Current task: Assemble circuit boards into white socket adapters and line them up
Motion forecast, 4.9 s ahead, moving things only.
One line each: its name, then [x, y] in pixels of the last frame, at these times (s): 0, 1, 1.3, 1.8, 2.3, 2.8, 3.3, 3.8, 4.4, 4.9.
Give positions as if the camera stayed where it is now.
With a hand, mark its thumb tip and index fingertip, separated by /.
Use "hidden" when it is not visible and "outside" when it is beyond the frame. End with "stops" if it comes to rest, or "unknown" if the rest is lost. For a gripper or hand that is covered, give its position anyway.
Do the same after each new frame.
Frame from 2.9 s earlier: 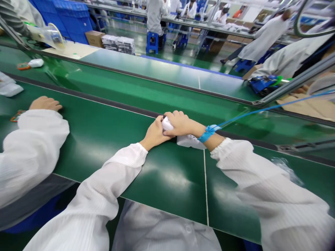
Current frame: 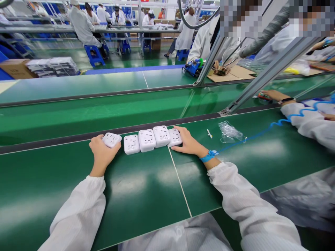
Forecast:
white socket adapter: [111, 139] [114, 144] [169, 175] [171, 163] [169, 162] [169, 163] [164, 144] [163, 141] stops
thick white socket adapter: [162, 135] [162, 135] [160, 136] [173, 138] [170, 135] [162, 140] [175, 137] stops
white socket adapter: [175, 137] [175, 137] [175, 137] [175, 137] [175, 137] [190, 133] [191, 134] [191, 136] [192, 135] [189, 135]
left hand: [119, 143]/[104, 135] [123, 152]/[109, 133] [168, 187]/[168, 169] [172, 173]/[170, 157] [169, 171]/[169, 157] [170, 171]/[168, 156] [165, 156]/[169, 143] [160, 153]/[169, 144] [120, 146]/[114, 142] [148, 154]/[130, 138]
right hand: [172, 147]/[173, 126] [171, 147]/[172, 127] [161, 151]/[152, 126] [177, 145]/[165, 129] [173, 143]/[161, 126] [167, 144]/[157, 136] [174, 148]/[165, 127] [181, 145]/[181, 127] [190, 138]/[192, 129] [181, 146]/[190, 127]

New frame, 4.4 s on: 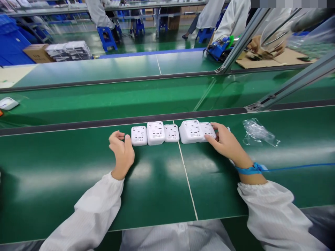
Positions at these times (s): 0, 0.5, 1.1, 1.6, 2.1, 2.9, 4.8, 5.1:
white socket adapter: [207, 131] [203, 131] [202, 127] stops
left hand: [127, 137]/[121, 133] [155, 148]/[137, 129] [154, 148]/[154, 136] [155, 149]/[157, 134] [152, 145]/[130, 127] [151, 148]/[133, 131] unknown
right hand: [205, 135]/[208, 124] [193, 143]/[206, 122] [191, 145]/[206, 120] [190, 145]/[188, 132] [191, 142]/[205, 121] [192, 141]/[200, 122] [190, 138]/[203, 117] [190, 138]/[202, 118]

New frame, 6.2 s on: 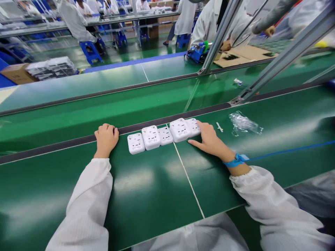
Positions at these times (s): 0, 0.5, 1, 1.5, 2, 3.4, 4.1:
left hand: [117, 130]/[116, 130] [118, 129]/[117, 125] [118, 128]/[114, 120] [122, 130]/[119, 126] stops
right hand: [190, 141]/[196, 121] [189, 140]/[195, 120] [189, 140]/[195, 120] [189, 140]/[195, 120] [189, 140]/[195, 120] [189, 139]/[194, 119] [194, 126]/[194, 118]

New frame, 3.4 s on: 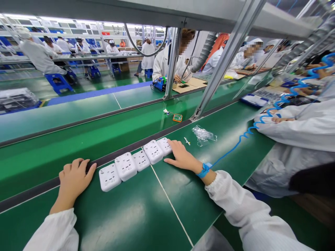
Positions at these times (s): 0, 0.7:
right hand: [164, 159]/[165, 139] [167, 146]/[165, 138]

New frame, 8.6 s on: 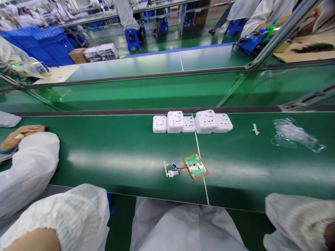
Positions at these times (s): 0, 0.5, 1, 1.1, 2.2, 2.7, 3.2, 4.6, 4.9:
green circuit board with orange frame and wired module: [195, 167] [195, 167] [191, 172] [191, 171] [181, 172] [184, 174] [188, 174] [185, 174] [187, 180]

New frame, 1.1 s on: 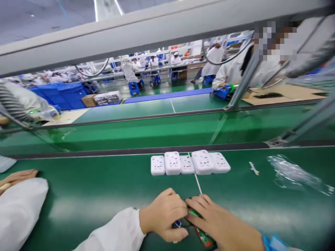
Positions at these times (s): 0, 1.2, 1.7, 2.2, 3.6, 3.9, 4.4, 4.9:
green circuit board with orange frame and wired module: [202, 230] [189, 234] [193, 237] [198, 238] [193, 239] outside stops
left hand: [188, 239]/[184, 218] [177, 206]/[183, 198] unknown
right hand: outside/[184, 217] [185, 222]/[189, 211] [186, 219]/[190, 213] [187, 217]/[191, 218] [189, 220]/[191, 217] [202, 206]/[192, 201] outside outside

